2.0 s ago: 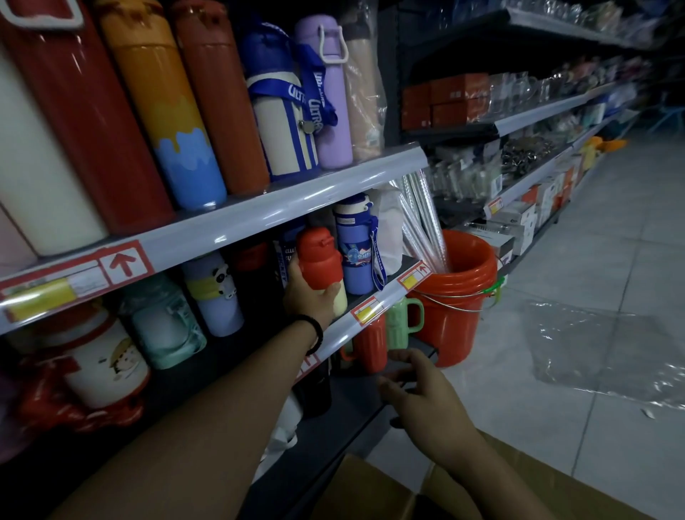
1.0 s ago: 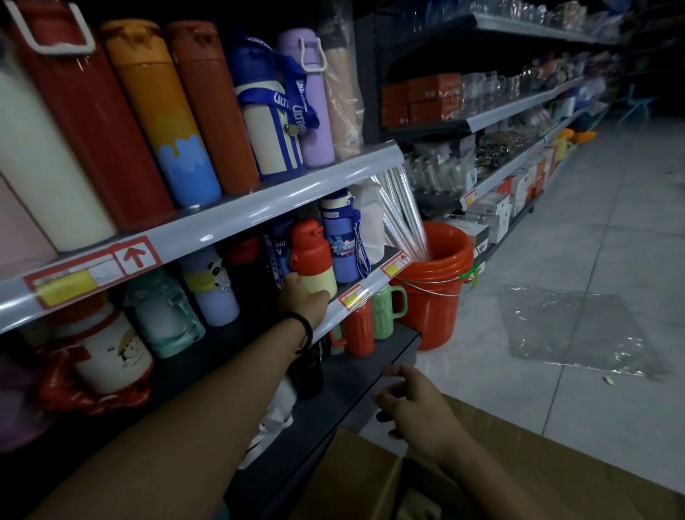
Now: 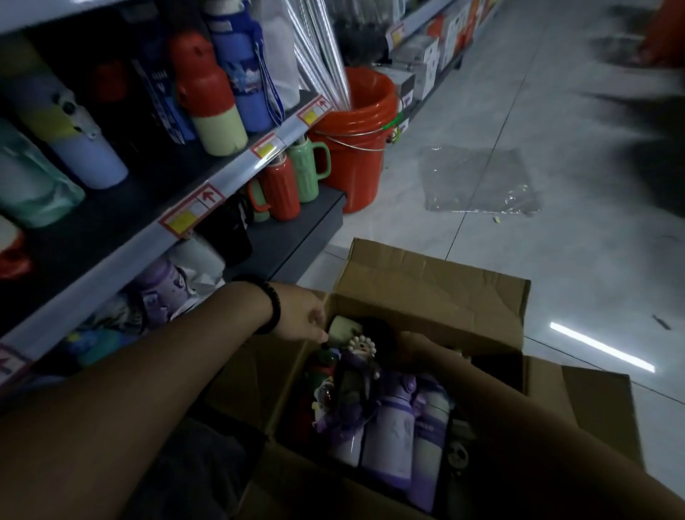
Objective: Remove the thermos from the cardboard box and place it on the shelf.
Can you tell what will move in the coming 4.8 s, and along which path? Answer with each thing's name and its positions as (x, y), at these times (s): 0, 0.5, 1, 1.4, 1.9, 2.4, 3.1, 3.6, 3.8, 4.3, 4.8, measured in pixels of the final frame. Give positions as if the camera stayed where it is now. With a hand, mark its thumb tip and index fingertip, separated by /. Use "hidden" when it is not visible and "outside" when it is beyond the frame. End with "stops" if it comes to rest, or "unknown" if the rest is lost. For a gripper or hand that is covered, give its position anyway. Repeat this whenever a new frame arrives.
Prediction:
purple and white thermos with strap: (391, 431) (391, 437) (394, 387) (362, 304) (325, 254) (307, 244) (259, 244) (145, 220) (113, 209) outside outside
white thermos with lime green lid: (350, 420) (350, 420) (350, 420) (350, 420) (350, 420) (382, 421) (366, 368) (273, 253) (186, 202) outside outside
left hand: (333, 332)/(324, 319) (337, 326)/(330, 310) (338, 333)/(329, 317) (362, 327)/(349, 276) (345, 269)/(317, 218) (337, 265)/(307, 219) (300, 256)/(269, 212) (226, 238)/(193, 218) (215, 226)/(172, 211) (142, 174)/(105, 170) (127, 171)/(80, 161)
right hand: (380, 364)/(389, 349) (381, 400)/(395, 392) (374, 349)/(377, 329) (338, 269)/(362, 243) (353, 179)/(354, 206) (357, 371)/(398, 357) (353, 352)/(364, 342) (305, 253)/(315, 220) (259, 212)/(276, 176) (146, 138)/(163, 105) (130, 100)/(141, 59)

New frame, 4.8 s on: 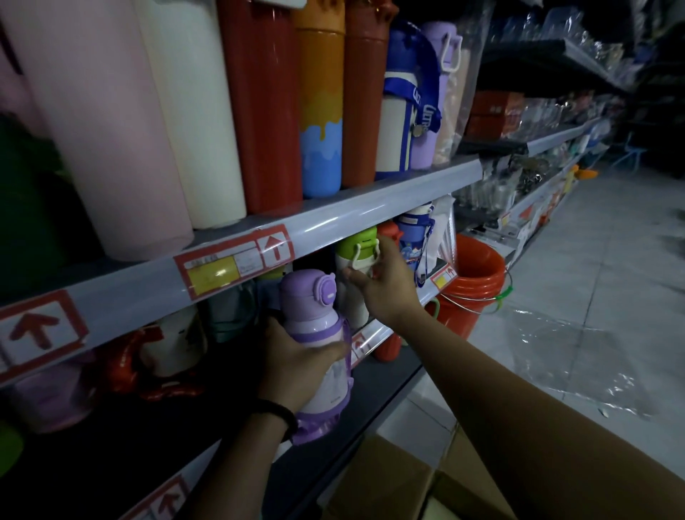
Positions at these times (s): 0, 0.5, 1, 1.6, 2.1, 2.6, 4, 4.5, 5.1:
purple and white thermos with strap: (318, 348) (320, 348) (334, 342) (361, 323) (334, 303) (301, 303) (313, 304) stops
left hand: (353, 344)/(301, 315) (355, 345)/(307, 314) (362, 347)/(331, 313) (344, 334)/(309, 305) (351, 344)/(308, 285) (309, 329)/(270, 283) (353, 344)/(352, 372) (337, 302)/(341, 284) (310, 273)/(306, 246)
right hand: (345, 271)/(363, 244) (348, 270)/(368, 251) (358, 297)/(367, 284) (351, 325)/(359, 297) (306, 319)/(341, 281) (311, 341)/(309, 281) (339, 364)/(340, 352) (350, 322)/(356, 286) (331, 243)/(325, 251)

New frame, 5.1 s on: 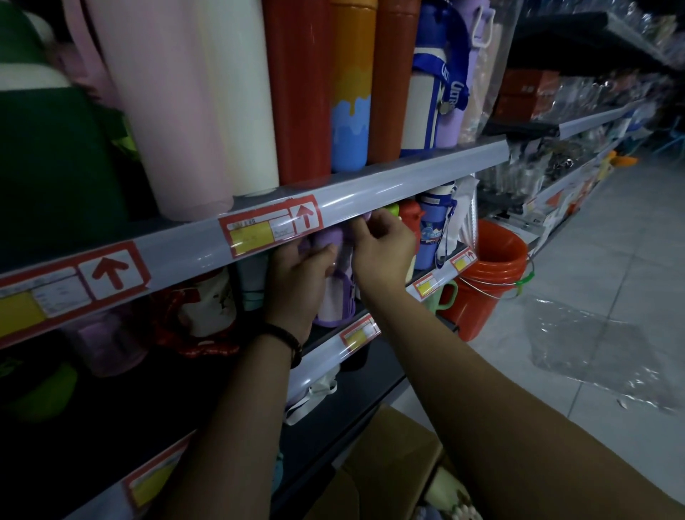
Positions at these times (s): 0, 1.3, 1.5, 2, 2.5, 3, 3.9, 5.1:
red and dark green thermos: hidden hidden hidden outside outside outside (438, 494) (279, 299)
left hand: (336, 243)/(333, 218) (339, 278)/(351, 289) (359, 300)/(372, 310) (481, 454)/(481, 469) outside outside outside/(422, 469) (320, 305)/(247, 295)
right hand: (356, 217)/(350, 225) (369, 251)/(365, 244) (389, 281)/(386, 284) (503, 451)/(497, 456) outside outside (446, 491)/(429, 457) (367, 446)/(364, 436)

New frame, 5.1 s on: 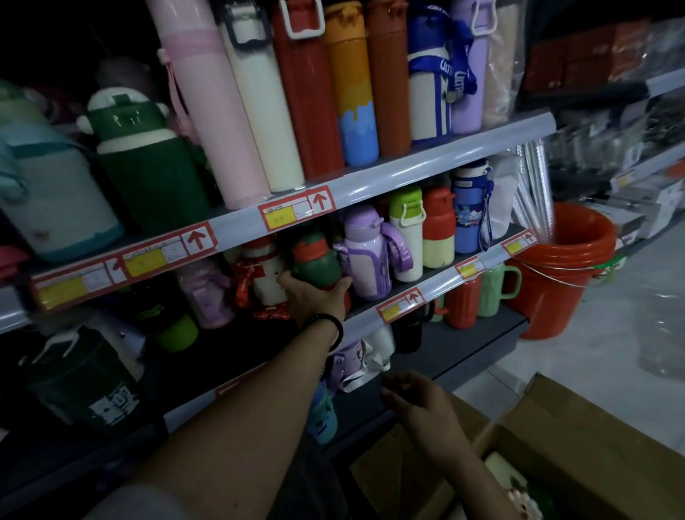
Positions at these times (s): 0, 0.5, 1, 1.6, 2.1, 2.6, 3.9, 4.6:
lilac thermos with loop handle: outside outside outside outside outside outside outside (462, 390)
left hand: (351, 278)/(295, 270) (347, 298)/(296, 276) (436, 372)/(424, 371) outside/(547, 500) outside/(542, 482) outside/(533, 484) outside/(530, 509) (468, 430)/(429, 397)
right hand: (382, 390)/(381, 383) (404, 386)/(402, 385) (479, 398)/(475, 405) outside outside outside outside (454, 393)/(493, 366)

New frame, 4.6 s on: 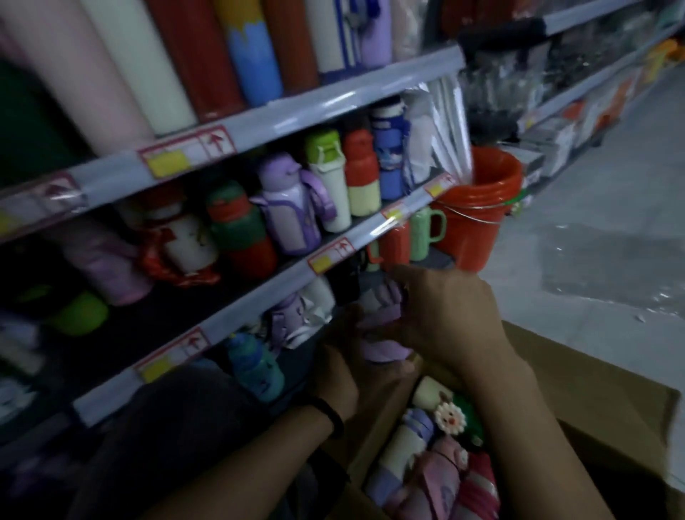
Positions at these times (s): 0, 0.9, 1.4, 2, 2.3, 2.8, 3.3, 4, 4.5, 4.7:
lilac thermos with loop handle: (382, 322) (177, 268) (175, 254) (180, 264) stops
left hand: (391, 358)/(360, 337) (204, 291)/(170, 252) (198, 256)/(152, 234) (199, 267)/(162, 248) (196, 271)/(165, 263) (244, 301)/(251, 293) (411, 328)/(407, 318) (460, 385)/(457, 385) (454, 374)/(447, 370) (453, 375)/(444, 371)
right hand: (371, 324)/(406, 295) (171, 312)/(201, 243) (175, 321)/(189, 253) (194, 337)/(204, 292) (213, 330)/(217, 298) (247, 303)/(250, 287) (427, 340)/(419, 329) (481, 432)/(480, 428) (450, 425)/(468, 417) (447, 413)/(470, 407)

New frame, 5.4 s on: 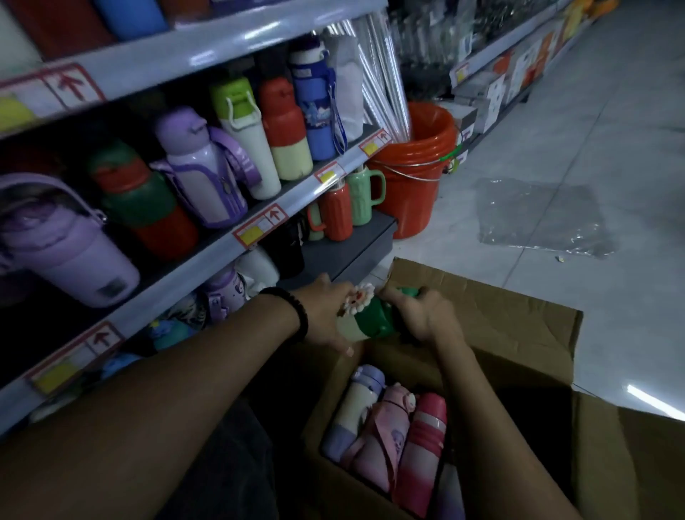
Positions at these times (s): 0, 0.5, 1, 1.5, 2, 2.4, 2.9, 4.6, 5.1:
green and cream thermos with flower: (375, 314) (215, 247) outside outside outside outside outside hidden hidden
left hand: (351, 357)/(351, 298) (237, 288)/(210, 193) (3, 310)/outside outside (0, 318)/outside (20, 315)/outside (57, 356)/outside (417, 372)/(413, 349) (404, 359)/(398, 335)
right hand: (377, 284)/(400, 308) (226, 195)/(242, 233) outside outside/(15, 312) (26, 346)/(48, 322) (32, 337)/(51, 318) (62, 319)/(72, 306) (481, 482)/(495, 458) unknown

